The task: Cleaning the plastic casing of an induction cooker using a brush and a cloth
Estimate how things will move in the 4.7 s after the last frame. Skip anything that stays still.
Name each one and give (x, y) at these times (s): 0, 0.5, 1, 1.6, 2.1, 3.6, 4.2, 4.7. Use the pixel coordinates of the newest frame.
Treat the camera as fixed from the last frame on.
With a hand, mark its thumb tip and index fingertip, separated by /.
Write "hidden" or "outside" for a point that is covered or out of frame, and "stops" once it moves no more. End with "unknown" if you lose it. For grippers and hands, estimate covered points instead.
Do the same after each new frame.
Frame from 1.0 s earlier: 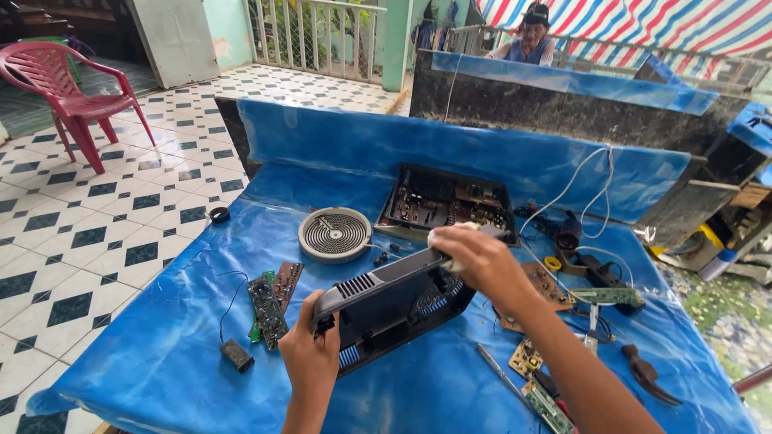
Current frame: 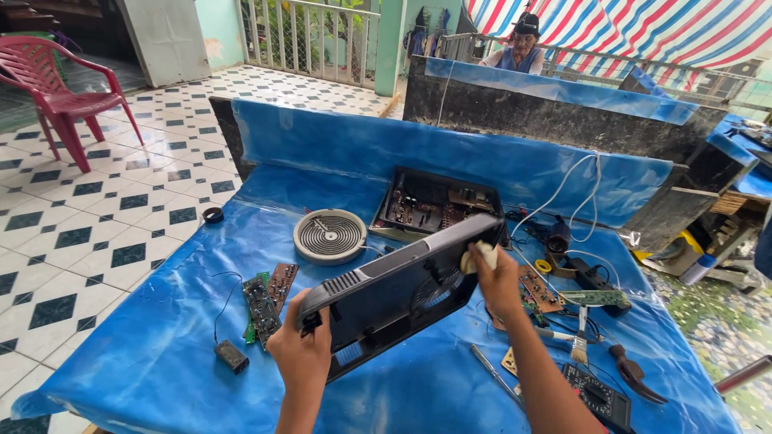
black plastic cooker casing: (402, 295) (399, 270) (397, 274) (428, 283) (429, 290) (427, 286) (430, 283) (409, 284)
pale yellow cleaning cloth: (479, 256) (449, 187) (405, 234) (468, 231) (447, 230) (506, 256) (495, 286) (506, 257)
left hand: (323, 303)/(316, 294) (359, 387)/(313, 303) (375, 307)/(324, 246) (382, 287)/(375, 265) (376, 291)/(371, 269) (359, 281)/(355, 259) (367, 285)/(359, 264) (341, 284)/(337, 268)
right hand: (473, 252)/(470, 251) (437, 188)/(429, 159) (405, 237)/(387, 208) (467, 239)/(459, 210) (464, 243)/(451, 216) (497, 254)/(486, 263) (489, 282)/(486, 304) (493, 249)/(490, 261)

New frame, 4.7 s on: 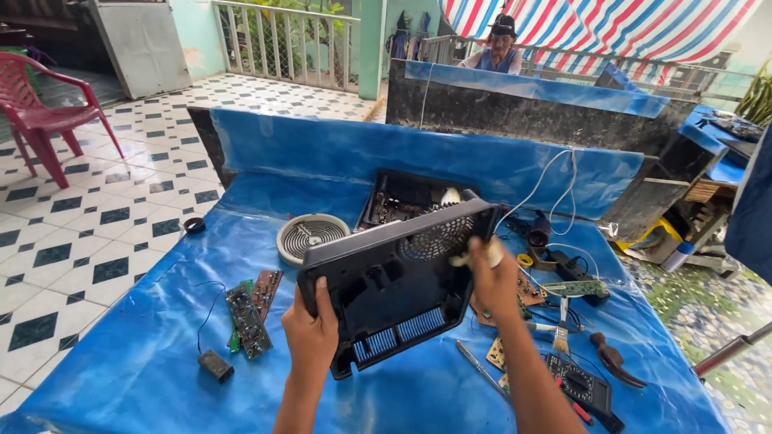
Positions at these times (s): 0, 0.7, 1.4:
black plastic cooker casing: (392, 285) (386, 326) (388, 370)
pale yellow cleaning cloth: (485, 253) (449, 269) (444, 311)
left hand: (324, 288)/(320, 272) (314, 284)/(318, 286) (308, 329)/(301, 328)
right hand: (472, 246)/(470, 259) (446, 256)/(444, 249) (435, 298)/(440, 295)

